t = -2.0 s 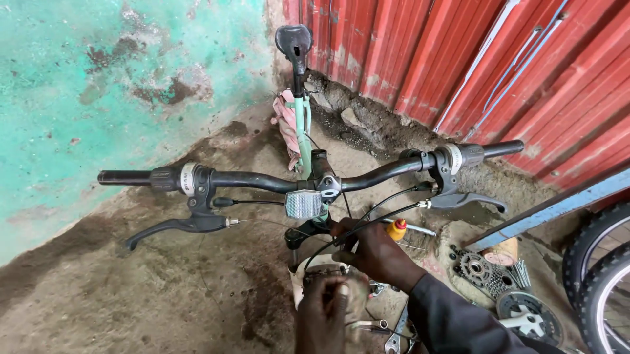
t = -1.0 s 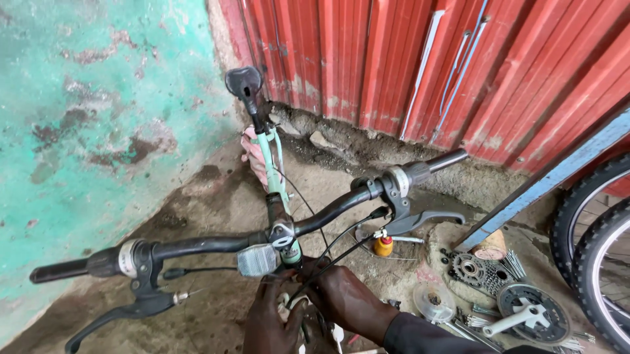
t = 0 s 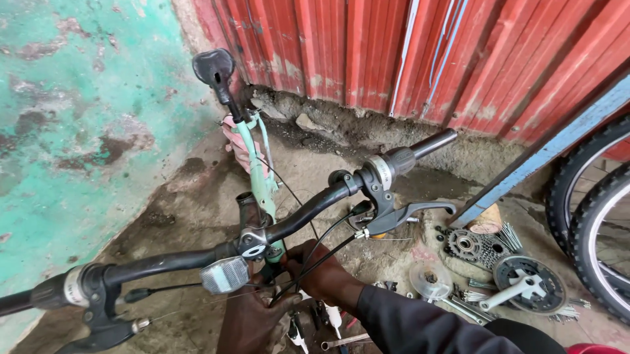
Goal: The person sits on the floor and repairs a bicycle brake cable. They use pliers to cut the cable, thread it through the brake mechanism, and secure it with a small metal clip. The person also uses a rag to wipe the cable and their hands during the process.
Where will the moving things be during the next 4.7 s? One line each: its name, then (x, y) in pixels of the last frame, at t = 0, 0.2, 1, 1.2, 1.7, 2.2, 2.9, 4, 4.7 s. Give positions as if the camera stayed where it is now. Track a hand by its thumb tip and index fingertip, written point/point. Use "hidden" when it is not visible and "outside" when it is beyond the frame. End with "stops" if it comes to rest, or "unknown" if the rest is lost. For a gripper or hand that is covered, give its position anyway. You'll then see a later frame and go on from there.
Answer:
dirty beige rag: (268, 315) (269, 319) (272, 337) outside outside outside outside (291, 343) (272, 318)
black brake cable: (315, 265) (316, 265) (298, 242) (298, 242) (298, 242) (298, 242) (298, 242) (305, 253) (296, 251)
left hand: (300, 301)/(264, 263) (303, 303)/(269, 260) (277, 341)/(274, 323) (265, 341)/(277, 337) outside (258, 342)/(264, 352) (255, 348)/(263, 346) (278, 319)/(279, 311) (269, 295)/(262, 274)
right hand: (280, 262)/(272, 273) (277, 262)/(269, 266) (341, 323)/(346, 304) outside outside outside outside/(268, 351) (319, 221)/(310, 220) (318, 221)/(311, 224)

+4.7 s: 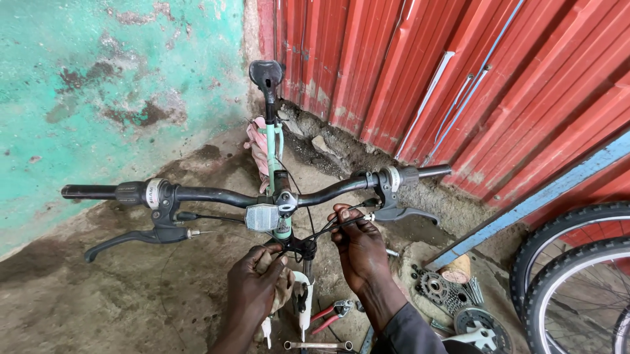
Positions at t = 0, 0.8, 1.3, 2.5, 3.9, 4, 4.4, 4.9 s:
dirty beige rag: (281, 285) (280, 287) (276, 312) (304, 302) (280, 332) outside outside (286, 342)
black brake cable: (323, 231) (324, 234) (312, 239) stops
left hand: (285, 265)/(281, 248) (287, 266)/(280, 258) (259, 278)/(276, 269) (303, 336)/(297, 345) (256, 308)/(264, 314) (271, 317)/(273, 324) (268, 315)/(272, 319) (280, 314)/(281, 319)
right hand: (345, 213)/(340, 214) (347, 216)/(339, 211) (282, 336)/(287, 304) (309, 305)/(305, 296) (296, 310)/(283, 309) (284, 328)/(278, 331) (276, 342)/(273, 332) (292, 329)/(288, 322)

